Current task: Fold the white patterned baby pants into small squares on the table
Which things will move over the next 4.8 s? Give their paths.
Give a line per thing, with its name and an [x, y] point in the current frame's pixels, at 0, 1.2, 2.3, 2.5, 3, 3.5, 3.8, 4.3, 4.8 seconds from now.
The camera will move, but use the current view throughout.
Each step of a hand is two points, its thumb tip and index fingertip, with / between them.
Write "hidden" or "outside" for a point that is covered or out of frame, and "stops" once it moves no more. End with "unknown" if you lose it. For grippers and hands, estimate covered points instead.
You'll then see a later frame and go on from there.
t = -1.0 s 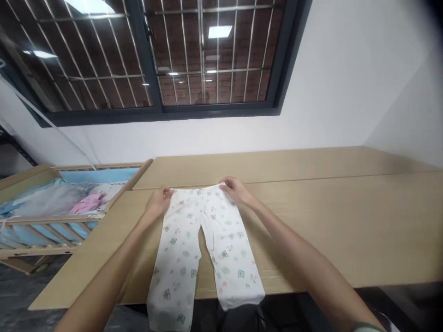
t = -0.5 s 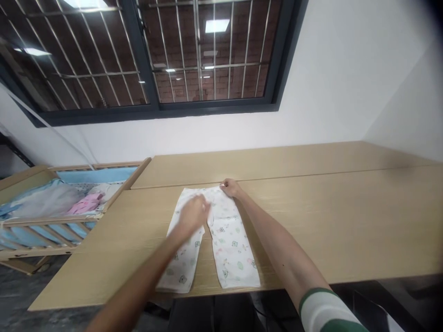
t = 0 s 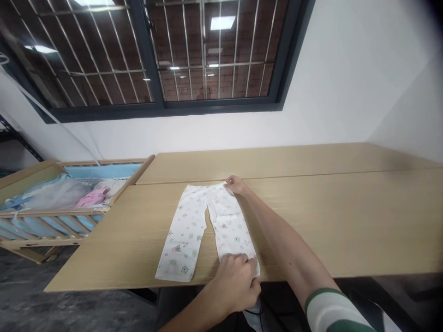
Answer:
white patterned baby pants: [209, 227] [177, 237] [194, 232] [191, 228] [190, 239] [203, 224] [191, 227] stops
left hand: [257, 279]/[254, 276] [169, 291]/[168, 280] [195, 287]/[196, 269] [173, 288]/[188, 275] [176, 252]/[177, 244] [196, 216]/[193, 206] [213, 263]/[202, 248] [206, 259]/[202, 241] [181, 240]/[186, 238]
right hand: [225, 185]/[227, 182] [155, 221]/[154, 208] [194, 200]/[190, 191] [196, 270]/[189, 244] [209, 244]/[203, 241] [204, 201]/[204, 191] [182, 252]/[169, 238] [192, 212]/[186, 201] [211, 259]/[204, 232]

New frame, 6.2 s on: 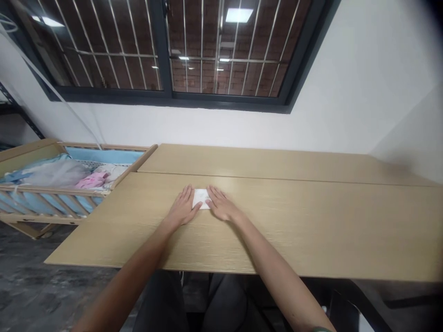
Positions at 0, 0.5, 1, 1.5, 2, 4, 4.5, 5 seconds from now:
white patterned baby pants: [201, 198] [201, 198] [204, 207] [203, 204] [201, 203] [44, 330] outside [171, 255]
left hand: [200, 203]/[194, 188] [196, 207]/[199, 192] [194, 200]/[196, 192] [196, 207]/[195, 197] [214, 225]/[209, 211] unknown
right hand: [205, 200]/[207, 187] [209, 207]/[204, 190] [209, 192]/[217, 186] [210, 192]/[211, 181] [203, 202]/[195, 195] [83, 278]/[91, 278] [130, 282]/[118, 281] [213, 207]/[213, 206]

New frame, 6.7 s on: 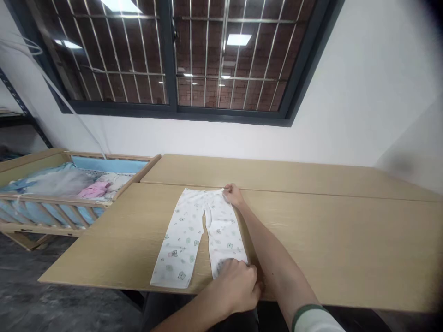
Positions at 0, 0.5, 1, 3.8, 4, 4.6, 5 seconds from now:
white patterned baby pants: [204, 232] [203, 234] [202, 233] [202, 241] [203, 229] [202, 222] [202, 222]
left hand: [262, 285]/[251, 281] [255, 279]/[247, 275] [237, 269]/[241, 259] [178, 288]/[195, 282] [187, 226]/[194, 222] [208, 256]/[202, 239] [206, 259]/[202, 242]
right hand: [226, 191]/[226, 188] [225, 192]/[225, 189] [220, 185]/[223, 183] [222, 282]/[205, 277] [214, 227]/[211, 216] [196, 228]/[188, 214] [196, 230]/[188, 218]

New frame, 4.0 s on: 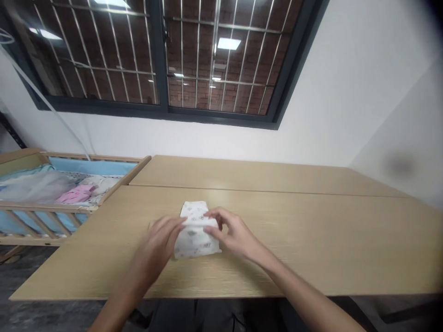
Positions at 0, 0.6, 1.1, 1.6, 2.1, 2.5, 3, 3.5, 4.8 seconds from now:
white patterned baby pants: [196, 231] [195, 224] [195, 224] [198, 225] [200, 212] [197, 210] stops
left hand: [180, 228]/[187, 224] [201, 257]/[195, 240] [199, 260]/[195, 243] [182, 251]/[188, 246] [186, 210]/[183, 209] [185, 206]/[184, 200] [199, 216]/[193, 201] [195, 221]/[192, 205] [209, 235]/[206, 223]
right hand: [207, 228]/[204, 217] [189, 230]/[181, 216] [189, 232]/[181, 220] [201, 215]/[197, 212] unknown

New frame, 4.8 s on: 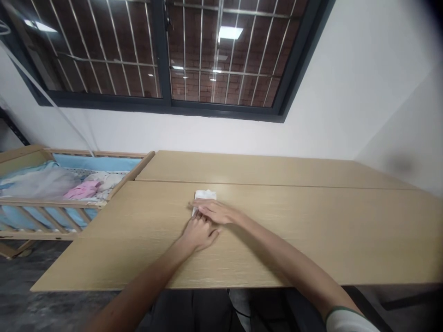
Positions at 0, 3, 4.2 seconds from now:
white patterned baby pants: [205, 202] [187, 259] [205, 228]
left hand: [219, 230]/[214, 218] [119, 227]/[119, 221] [205, 186]/[199, 181]
right hand: [199, 207]/[190, 204] [220, 209]/[222, 204] [224, 186]/[223, 185]

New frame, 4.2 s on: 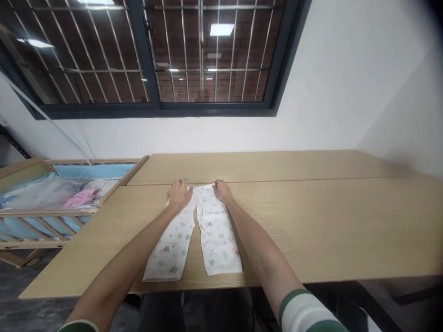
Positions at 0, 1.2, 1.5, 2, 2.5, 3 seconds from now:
white patterned baby pants: [197, 229] [183, 227] [180, 231] [170, 232] stops
left hand: [191, 186]/[187, 182] [188, 256]/[185, 280] [152, 261]/[147, 285] [155, 284]/[153, 270] [166, 296]/[166, 267] [165, 294]/[167, 269]
right hand: [215, 185]/[214, 184] [194, 175]/[198, 171] [178, 183]/[179, 178] [143, 204]/[147, 189] [158, 243]/[147, 231] [181, 191]/[177, 184]

